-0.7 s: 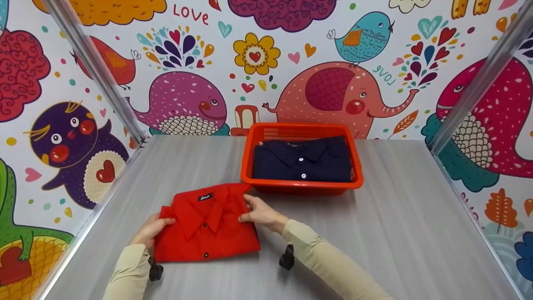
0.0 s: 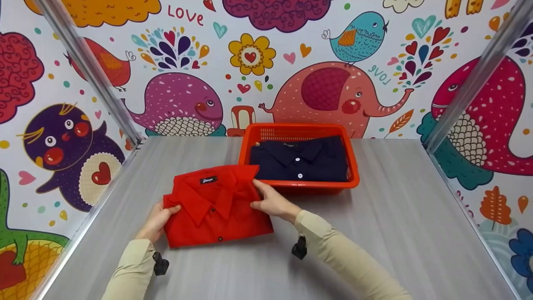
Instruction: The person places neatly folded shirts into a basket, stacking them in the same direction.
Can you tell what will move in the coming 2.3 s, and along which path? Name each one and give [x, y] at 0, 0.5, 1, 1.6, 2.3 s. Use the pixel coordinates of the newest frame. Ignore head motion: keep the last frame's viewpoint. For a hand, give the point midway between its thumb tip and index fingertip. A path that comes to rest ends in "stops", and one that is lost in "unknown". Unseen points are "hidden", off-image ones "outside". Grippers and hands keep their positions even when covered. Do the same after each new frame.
folded red shirt: [217, 208] [239, 192] [259, 176] [287, 157] [298, 144]
left hand: [181, 208] [198, 194] [221, 176] [247, 152] [262, 135]
right hand: [251, 195] [277, 180] [302, 166] [330, 151] [345, 140]

